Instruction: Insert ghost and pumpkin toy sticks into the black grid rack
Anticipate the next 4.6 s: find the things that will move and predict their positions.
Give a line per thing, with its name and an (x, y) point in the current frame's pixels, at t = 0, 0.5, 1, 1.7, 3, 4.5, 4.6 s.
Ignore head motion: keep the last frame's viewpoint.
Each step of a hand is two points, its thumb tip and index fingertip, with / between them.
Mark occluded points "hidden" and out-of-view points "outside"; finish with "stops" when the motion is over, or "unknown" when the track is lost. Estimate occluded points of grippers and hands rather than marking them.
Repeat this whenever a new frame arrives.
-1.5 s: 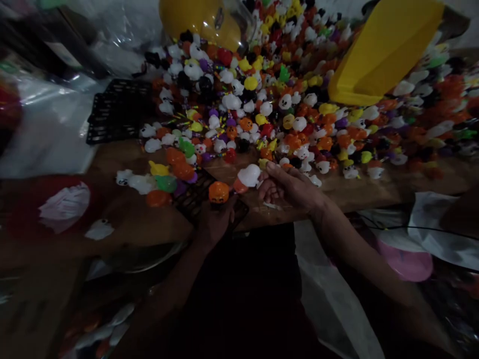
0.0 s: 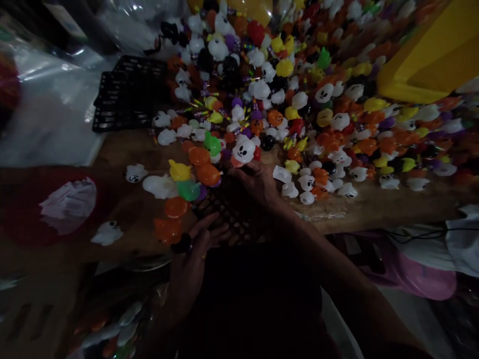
orange pumpkin toy stick: (169, 231) (171, 238) (182, 232) (180, 249) (130, 261) (242, 187) (245, 184)
white ghost toy stick: (243, 151) (237, 165) (233, 165) (229, 161) stops
white ghost toy stick: hidden hidden hidden hidden (199, 211) (188, 222) (190, 219)
left hand: (208, 227)/(214, 216) (211, 227)/(215, 217) (211, 225)/(217, 218) (208, 224)/(220, 223) (169, 247)/(179, 238) (205, 231)/(195, 223) (207, 225)/(196, 218)
right hand: (228, 169)/(226, 168) (228, 176)/(230, 178) (226, 175)/(230, 181) (243, 129)/(236, 127) (197, 219)/(201, 220) (237, 212)/(236, 209) (236, 211)/(235, 207)

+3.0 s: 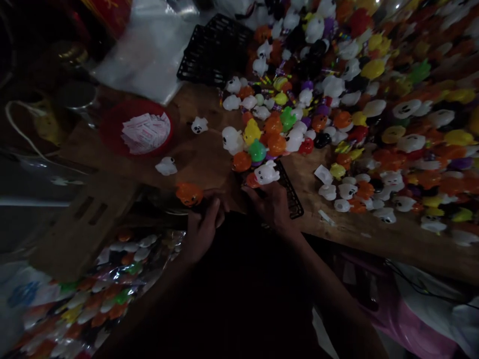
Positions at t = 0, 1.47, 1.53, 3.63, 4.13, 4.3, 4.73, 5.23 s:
orange pumpkin toy stick: (189, 194) (294, 171) (298, 171) (340, 108) (379, 102) (393, 99) (439, 113) (473, 123)
white ghost toy stick: (265, 175) (250, 180) stops
left hand: (223, 196)/(224, 195) (245, 198)/(237, 189) (248, 193)/(238, 184) (282, 82)/(273, 94) unknown
right hand: (243, 185)/(243, 187) (282, 192)/(279, 189) (281, 191)/(278, 188) (331, 125)/(332, 130) unknown

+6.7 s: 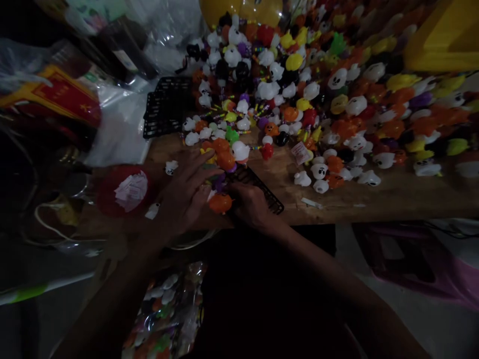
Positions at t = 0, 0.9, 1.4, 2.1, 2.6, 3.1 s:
orange pumpkin toy stick: (220, 203) (245, 174) (229, 178) (236, 173) (227, 182) (224, 182)
right hand: (234, 203)/(219, 191) (260, 192)/(257, 193) (240, 194)/(242, 193) (230, 188)/(229, 186) (228, 193)/(226, 191) (229, 194)/(229, 197)

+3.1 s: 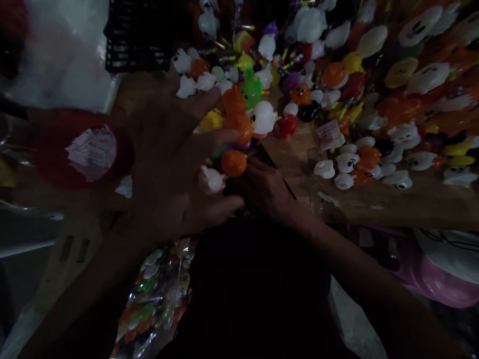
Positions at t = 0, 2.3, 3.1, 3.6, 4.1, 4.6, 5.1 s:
orange pumpkin toy stick: hidden hidden hidden hidden hidden (291, 68) (303, 118)
right hand: (235, 178)/(234, 181) (372, 137)/(358, 134) (253, 160)/(238, 157) (321, 50)/(303, 56) (231, 57)/(229, 64) (326, 84)/(324, 73) (326, 153)/(311, 144)

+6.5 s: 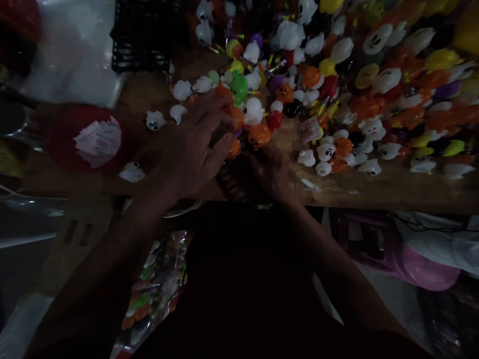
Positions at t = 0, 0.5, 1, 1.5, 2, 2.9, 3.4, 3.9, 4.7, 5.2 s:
orange pumpkin toy stick: (259, 136) (248, 141) (249, 142) (240, 145) (250, 148) (247, 135) (288, 137) stops
black pumpkin toy stick: hidden hidden hidden hidden hidden hidden hidden hidden (271, 139) (261, 133)
left hand: (229, 133)/(237, 127) (251, 149)/(252, 120) (194, 60)/(192, 74) (242, 144)/(247, 105) (243, 146)/(250, 114) (249, 146)/(245, 109) (242, 138)/(244, 108) (234, 135)/(241, 108) (234, 131)/(238, 105) (233, 129)/(239, 103)
right hand: (243, 152)/(245, 154) (247, 158)/(240, 150) (284, 135)/(275, 137) (242, 158)/(238, 156) (248, 156)/(242, 161) (246, 157)/(241, 155) (308, 103)/(300, 110) (306, 80)/(299, 82) (264, 154)/(260, 151) (243, 148)/(242, 150)

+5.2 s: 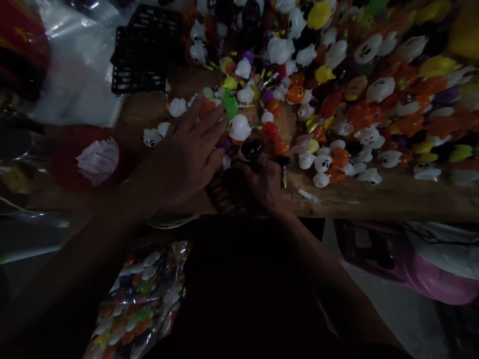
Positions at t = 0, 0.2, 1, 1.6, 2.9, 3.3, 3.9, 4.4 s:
black pumpkin toy stick: (252, 150) (239, 153) (232, 157) (228, 157) stops
left hand: (222, 148)/(229, 122) (214, 138)/(226, 111) (234, 157)/(238, 132) (237, 163)/(239, 134) (223, 155)/(233, 123) (233, 144)/(249, 129) (238, 156)/(237, 148) (235, 158)/(236, 148)
right hand: (236, 163)/(236, 163) (236, 167)/(235, 167) (232, 170)/(227, 165) (257, 177)/(251, 173) (246, 152)/(234, 148) (238, 148)/(230, 147) (236, 149)/(233, 150) (270, 50)/(272, 35)

